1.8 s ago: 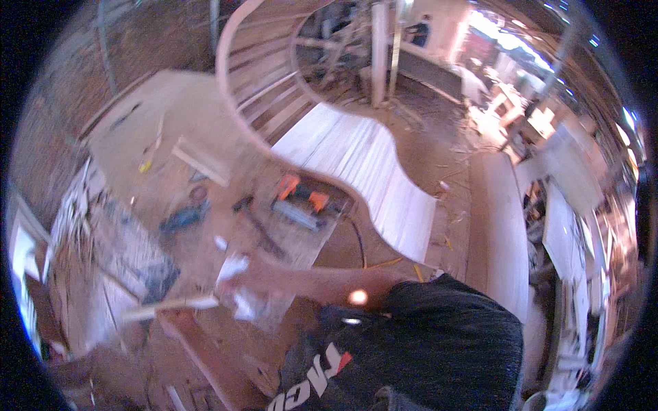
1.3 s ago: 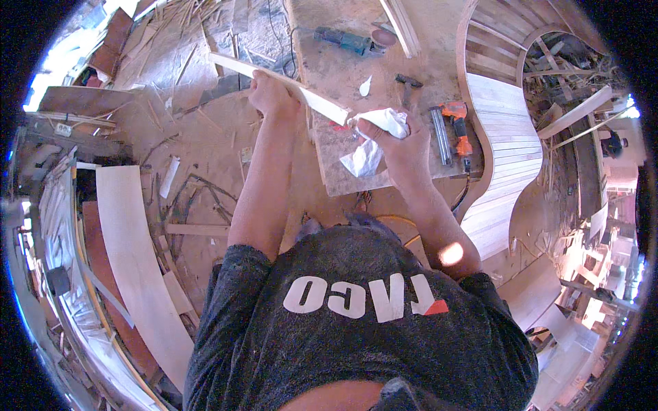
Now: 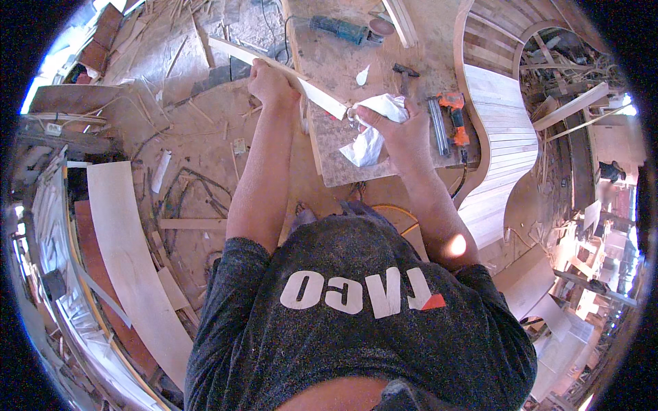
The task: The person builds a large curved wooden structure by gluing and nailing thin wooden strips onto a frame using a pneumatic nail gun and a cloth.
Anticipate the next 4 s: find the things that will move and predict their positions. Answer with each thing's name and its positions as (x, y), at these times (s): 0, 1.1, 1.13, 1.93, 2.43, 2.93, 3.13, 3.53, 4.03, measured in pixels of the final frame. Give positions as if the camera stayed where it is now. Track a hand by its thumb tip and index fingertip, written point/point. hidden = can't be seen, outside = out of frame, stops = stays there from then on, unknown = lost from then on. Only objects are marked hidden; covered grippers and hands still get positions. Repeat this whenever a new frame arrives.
thin pale wooden strip: (283, 74) (289, 84) (290, 84) (284, 67) (291, 72) (295, 72) (291, 74) (301, 61) (308, 61)
crumpled white glue bag: (373, 126) (369, 126) (370, 126) (372, 130) (343, 139) (344, 140) (353, 154) (366, 101) (344, 102)
left hand: (257, 61)/(267, 58) (265, 72)/(278, 75) (265, 72)/(277, 75) (270, 53)/(283, 50) (275, 46)/(290, 47) (276, 46)/(291, 47) (275, 45)/(289, 46) (289, 52)/(299, 50) (299, 51)/(307, 46)
right hand: (361, 110)/(373, 105) (360, 108)/(363, 103) (360, 108)/(363, 102) (355, 116)/(357, 105) (322, 124)/(327, 112) (323, 125)/(328, 115) (331, 147)/(333, 131) (344, 84)/(346, 79) (324, 84)/(328, 76)

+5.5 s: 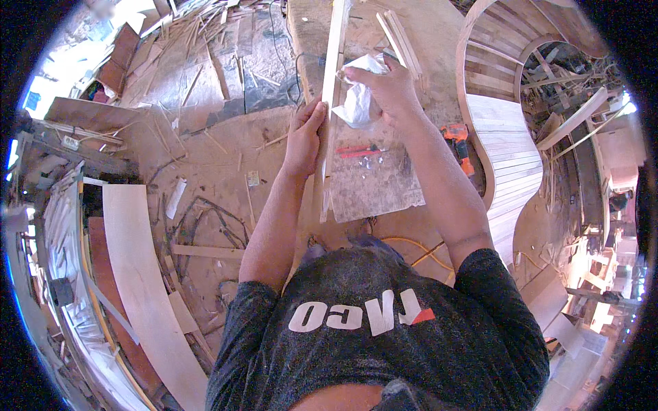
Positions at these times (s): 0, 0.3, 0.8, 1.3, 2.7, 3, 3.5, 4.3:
thin pale wooden strip: (328, 98) (320, 97) (326, 92) (331, 92) (340, 96) (339, 101) (252, 132) (260, 125)
crumpled white glue bag: (360, 92) (357, 95) (362, 80) (370, 56) (389, 47) (403, 44) (393, 144) hidden
left hand: (320, 103)/(328, 96) (314, 103)/(321, 96) (318, 106)/(326, 100) (320, 110)/(327, 103) (330, 117)/(336, 109) (324, 121)/(330, 115) (250, 148)/(250, 140) (264, 143)/(259, 136)
right hand: (345, 72)/(359, 63) (346, 79)/(360, 67) (348, 61)/(358, 56) (360, 36)/(366, 36) (376, 32)/(395, 26) (393, 27)/(408, 25) (383, 127)/(399, 122) (451, 161)/(457, 156)

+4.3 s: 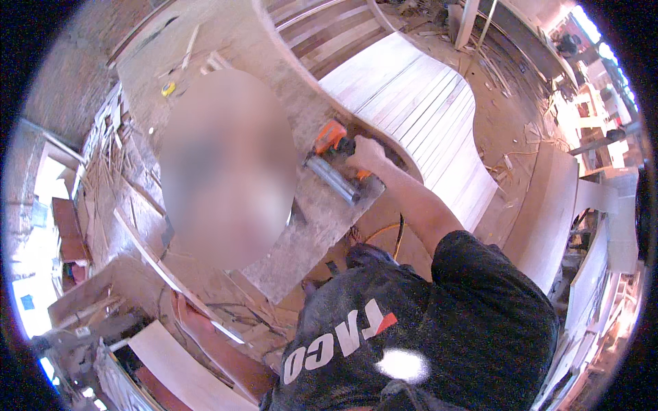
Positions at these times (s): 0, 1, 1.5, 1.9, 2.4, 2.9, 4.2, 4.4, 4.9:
thin pale wooden strip: (168, 277) (274, 111) (355, 39) (360, 41) (361, 47) (349, 55) (350, 60) (355, 57) (355, 51)
orange pneumatic nail gun: (337, 157) (535, 226) (517, 134) (500, 117) (502, 126) (497, 122) (495, 123) (499, 117) (502, 139)
left hand: (178, 291)/(175, 282) (256, 139)/(258, 129) (338, 56)/(331, 53) (353, 47)/(346, 44) (355, 52)/(347, 49) (359, 54)/(354, 55) (369, 50)/(357, 50) (378, 43)/(366, 42) (389, 39)/(377, 40)
right hand: (354, 160)/(360, 148) (531, 238)/(546, 225) (520, 151)/(523, 141) (502, 127)/(506, 123) (503, 135)/(507, 131) (499, 128)/(503, 123) (499, 122)/(503, 116) (502, 120)/(506, 116) (502, 143)/(506, 141)

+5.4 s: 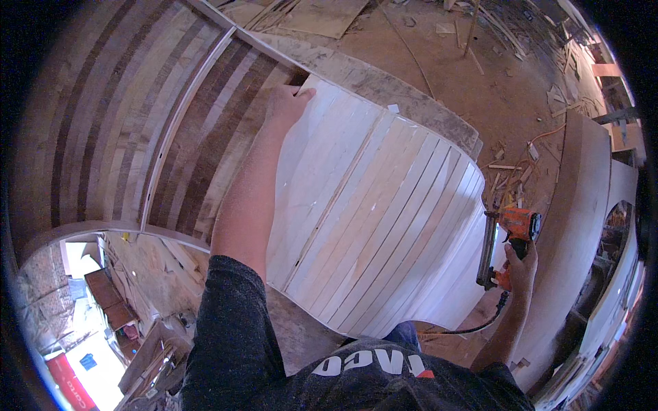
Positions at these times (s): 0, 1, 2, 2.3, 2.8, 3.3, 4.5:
thin pale wooden strip: (269, 139) (271, 141) (274, 140) (275, 139) (272, 143) (272, 145) (274, 165)
orange pneumatic nail gun: (508, 244) (421, 55) (369, 63) (370, 61) (367, 65) (390, 59) (289, 54)
left hand: (314, 93)/(302, 96) (321, 92)/(310, 97) (316, 94)/(308, 100) (317, 94)/(308, 99) (315, 94)/(305, 100) (314, 96)/(296, 100) (282, 159)/(273, 156)
right hand: (508, 246)/(516, 237) (414, 55)/(411, 35) (351, 65)/(367, 61) (352, 65)/(368, 61) (352, 67)/(363, 61) (380, 59)/(384, 45) (284, 52)/(285, 35)

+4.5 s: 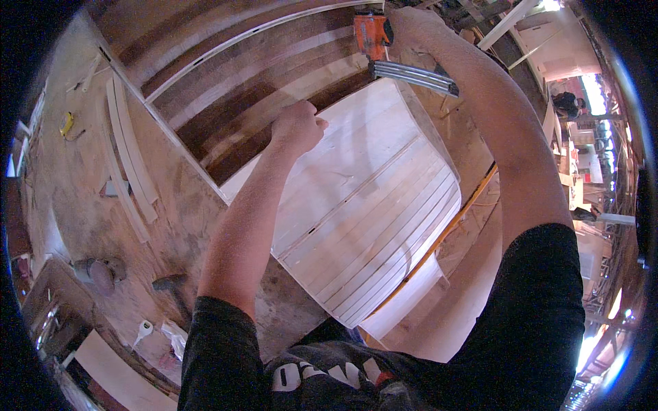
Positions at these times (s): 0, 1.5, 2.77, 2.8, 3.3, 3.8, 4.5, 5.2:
thin pale wooden strip: (306, 125) (300, 132) (299, 132) (298, 133) (289, 137) (291, 138) (290, 136) (274, 148)
orange pneumatic nail gun: (396, 51) (371, 60) (374, 68) (371, 69) (328, 82) (330, 79) (331, 76) (297, 95)
left hand: (322, 124)/(308, 117) (324, 123)/(310, 119) (276, 150)/(263, 146) (273, 153)/(260, 150) (266, 160)/(260, 145) (267, 160)/(262, 152) (267, 159)/(262, 155) (234, 175)/(237, 170)
right hand: (398, 48)/(404, 37) (369, 64)/(376, 43) (367, 77)/(373, 49) (365, 79)/(369, 50) (316, 102)/(326, 64) (327, 94)/(323, 59) (332, 88)/(327, 56) (294, 110)/(295, 60)

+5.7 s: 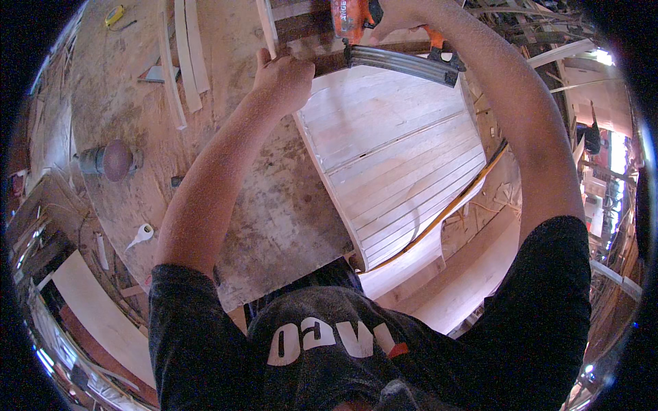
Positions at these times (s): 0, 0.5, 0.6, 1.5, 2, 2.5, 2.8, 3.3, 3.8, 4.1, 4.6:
thin pale wooden strip: (344, 75) (345, 75) (344, 75) (358, 66) stops
orange pneumatic nail gun: (383, 37) (385, 38) (384, 37) (467, 111) (455, 266) (415, 294) (311, 252) (257, 148) (260, 139) stops
left hand: (294, 87)/(296, 84) (295, 87)/(298, 84) (294, 87)/(296, 84) (283, 79)/(293, 72) (280, 73)/(285, 68) (292, 70)/(289, 66) (294, 77)/(291, 74) (304, 82)/(306, 68) (305, 81)/(306, 69) (306, 83)/(305, 72) (301, 80)/(305, 74)
right hand: (383, 45)/(379, 19) (385, 42)/(381, 7) (385, 44)/(382, 9) (461, 113)/(469, 88) (455, 280)/(458, 264) (415, 314)/(415, 294) (312, 281)/(338, 231) (240, 184)/(266, 139) (244, 172)/(268, 131) (244, 169)/(268, 130) (241, 168)/(266, 130)

